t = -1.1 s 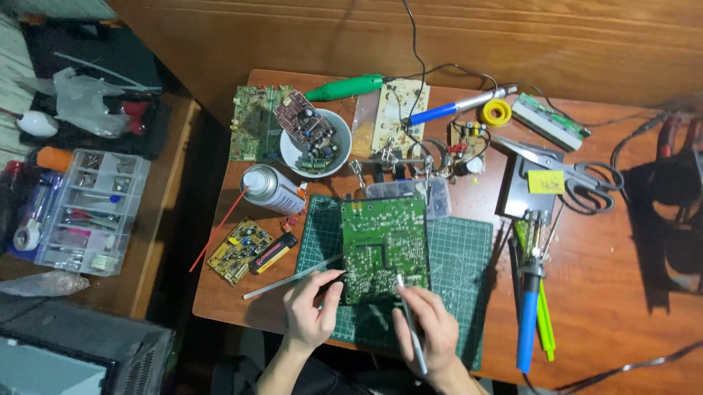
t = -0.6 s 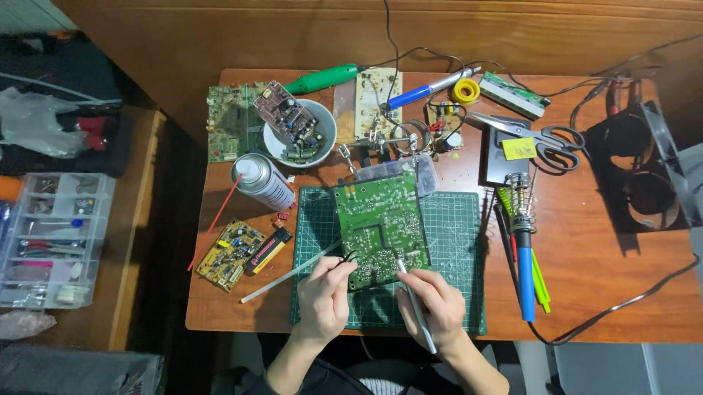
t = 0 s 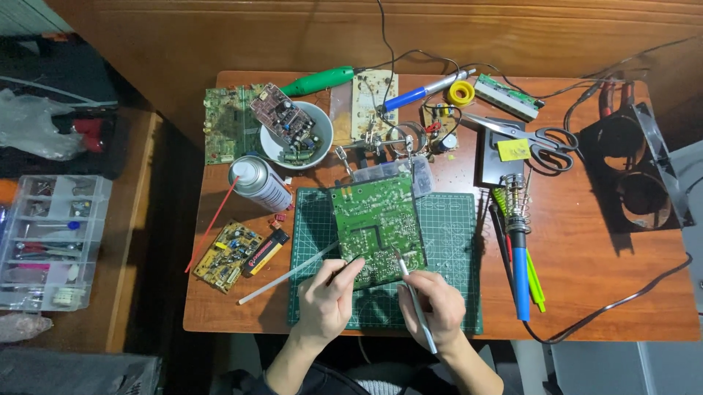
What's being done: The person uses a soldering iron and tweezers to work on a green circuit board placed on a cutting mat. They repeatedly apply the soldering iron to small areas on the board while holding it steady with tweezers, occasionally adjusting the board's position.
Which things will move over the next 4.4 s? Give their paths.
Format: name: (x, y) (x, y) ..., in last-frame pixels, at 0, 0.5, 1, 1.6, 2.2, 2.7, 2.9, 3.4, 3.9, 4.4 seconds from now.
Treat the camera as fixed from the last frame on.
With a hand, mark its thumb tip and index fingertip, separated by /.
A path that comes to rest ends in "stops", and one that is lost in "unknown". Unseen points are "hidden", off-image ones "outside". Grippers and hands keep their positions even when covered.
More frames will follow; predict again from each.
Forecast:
silver craft knife: (416, 303) (448, 306) (451, 318) (441, 327) (447, 334) (448, 334) (449, 336) (450, 338) (454, 338) (459, 342)
black tweezers: (345, 267) (349, 280) (346, 289) (338, 284) (374, 287) (383, 289) stops
left hand: (350, 271)/(361, 263) (369, 273)/(352, 251) (374, 286)/(350, 246) (370, 298)/(341, 271) (381, 289)/(382, 279) (393, 293)/(386, 281) (392, 294)/(386, 283) (394, 295)/(390, 285) stops
right hand: (401, 287)/(408, 279) (439, 289)/(440, 283) (444, 301)/(441, 292) (424, 309)/(437, 312) (428, 316)/(441, 319) (430, 315)/(440, 320) (432, 315)/(438, 318) (434, 319)/(438, 320) (440, 317)/(444, 321) (443, 325)/(449, 324)

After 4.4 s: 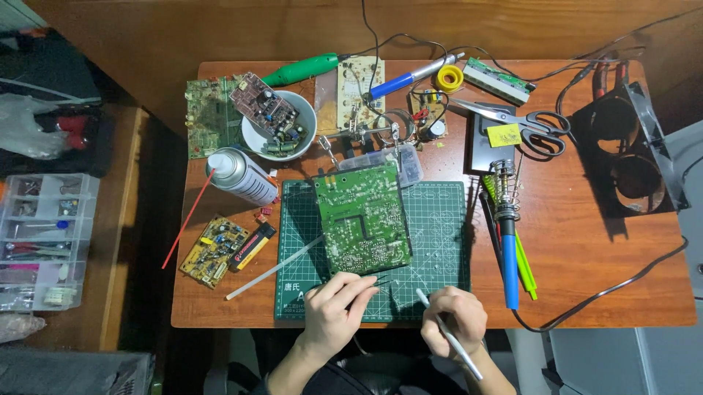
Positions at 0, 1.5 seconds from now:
silver craft knife: (447, 331) (453, 249)
black tweezers: (373, 283) (335, 293)
left hand: (376, 287)/(374, 280) (350, 289)/(346, 284)
right hand: (431, 315)/(436, 314) (466, 258)/(492, 234)

